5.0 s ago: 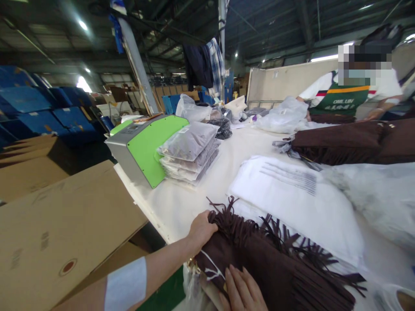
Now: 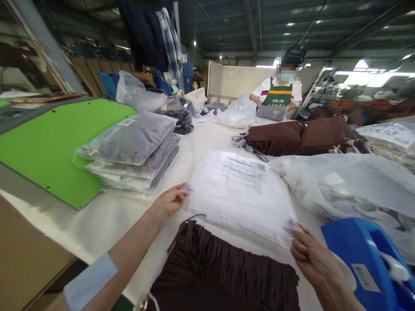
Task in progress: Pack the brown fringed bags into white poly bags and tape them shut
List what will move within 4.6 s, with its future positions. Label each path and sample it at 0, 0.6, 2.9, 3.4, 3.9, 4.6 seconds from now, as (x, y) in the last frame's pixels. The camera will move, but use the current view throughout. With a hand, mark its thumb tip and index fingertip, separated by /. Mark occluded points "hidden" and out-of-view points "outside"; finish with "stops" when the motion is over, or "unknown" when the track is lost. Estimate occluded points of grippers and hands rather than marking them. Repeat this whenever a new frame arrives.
brown fringed bag: (227, 276) (227, 276) (223, 232) (221, 218) (222, 234) (217, 257)
white printed poly bag: (239, 192) (241, 203) (236, 197) stops
small clear plastic pouch: hidden hidden hidden hidden (387, 256) (230, 273)
right hand: (288, 225)/(293, 224) (289, 258)/(284, 262) (284, 255)/(282, 241) (382, 214)/(357, 205) (410, 251)/(391, 249) (266, 277)/(269, 272)

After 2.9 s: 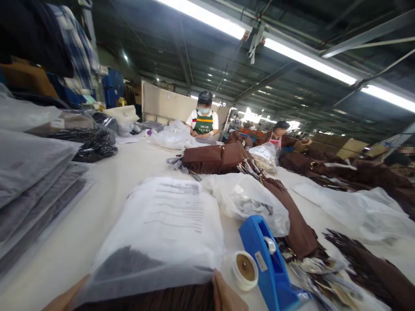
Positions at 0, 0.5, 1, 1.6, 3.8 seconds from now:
brown fringed bag: (149, 289) (148, 269) (144, 297) outside outside
small clear plastic pouch: hidden hidden (258, 253) outside outside
right hand: (211, 280)/(210, 264) (259, 211)/(250, 207) (264, 239)/(260, 240) outside (239, 202)/(240, 203)

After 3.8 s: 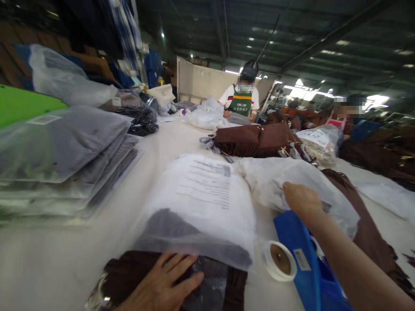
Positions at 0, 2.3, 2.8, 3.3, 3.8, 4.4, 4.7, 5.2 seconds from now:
brown fringed bag: (182, 268) (180, 288) outside outside (181, 280) (178, 282) (168, 280) (171, 273)
white printed poly bag: (198, 212) (200, 237) (175, 264) (163, 273) (189, 238) (191, 230) stops
small clear plastic pouch: (204, 283) (134, 303) stops
left hand: (171, 290)/(202, 281) (106, 259)/(115, 260) outside outside (100, 310)/(100, 290) outside/(101, 264) outside/(97, 265) (127, 277)/(136, 271)

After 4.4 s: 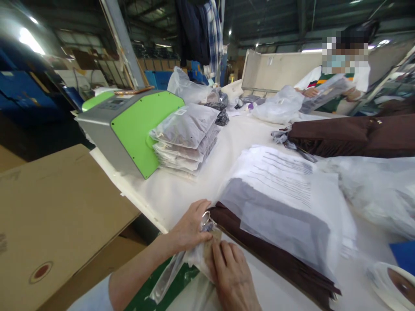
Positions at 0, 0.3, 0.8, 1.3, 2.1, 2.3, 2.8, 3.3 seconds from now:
brown fringed bag: (272, 238) (267, 230) (270, 227) (272, 226) (270, 224) (270, 224) (271, 231) (269, 230)
white printed poly bag: (282, 207) (282, 207) (282, 207) (278, 201) (276, 201) (276, 202) (285, 210) (285, 210)
left hand: (208, 234)/(213, 203) (206, 232)/(209, 203) (233, 215)/(235, 216) (232, 220)/(237, 220) (227, 220)/(239, 220) (227, 217)/(241, 213) (197, 228)/(191, 214) (228, 255)/(223, 232)
right hand: (213, 260)/(212, 242) (234, 259)/(231, 249) (254, 221)/(250, 221) (264, 221)/(257, 212) (269, 212)/(266, 214) (264, 222)/(260, 221) (251, 242)/(247, 234) (246, 244)/(242, 235)

